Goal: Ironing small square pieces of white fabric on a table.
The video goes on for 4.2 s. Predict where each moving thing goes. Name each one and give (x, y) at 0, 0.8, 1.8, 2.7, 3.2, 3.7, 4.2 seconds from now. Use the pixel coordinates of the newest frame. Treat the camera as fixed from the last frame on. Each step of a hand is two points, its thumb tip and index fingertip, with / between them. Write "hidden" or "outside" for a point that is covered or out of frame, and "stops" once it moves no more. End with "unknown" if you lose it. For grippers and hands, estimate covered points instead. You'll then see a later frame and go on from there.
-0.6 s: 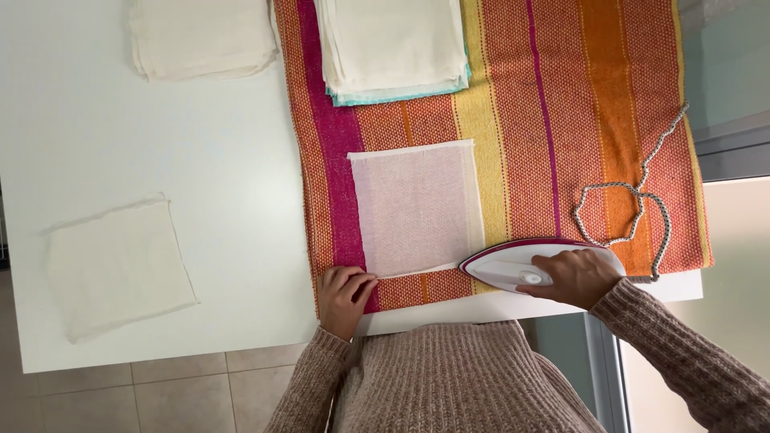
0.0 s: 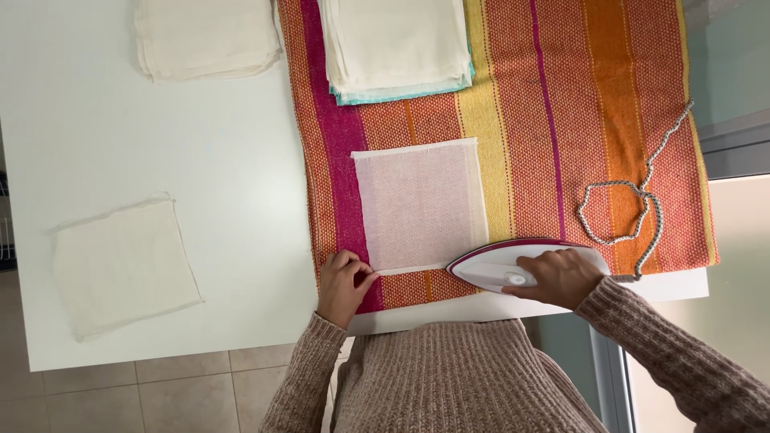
white and magenta steam iron: (525, 267) (466, 267) (435, 271) (523, 268) (505, 268) (423, 270) (504, 265)
left hand: (377, 274)/(367, 276) (373, 275)/(365, 273) (333, 280)/(339, 263) (374, 298)/(384, 279) (377, 302)/(380, 278) (355, 297)/(340, 279) (378, 299)/(372, 272)
right hand: (512, 289)/(528, 272) (451, 291)/(467, 270) (418, 293)/(438, 269) (512, 280)/(533, 267) (487, 288)/(504, 268) (398, 295)/(423, 272) (491, 268)/(512, 261)

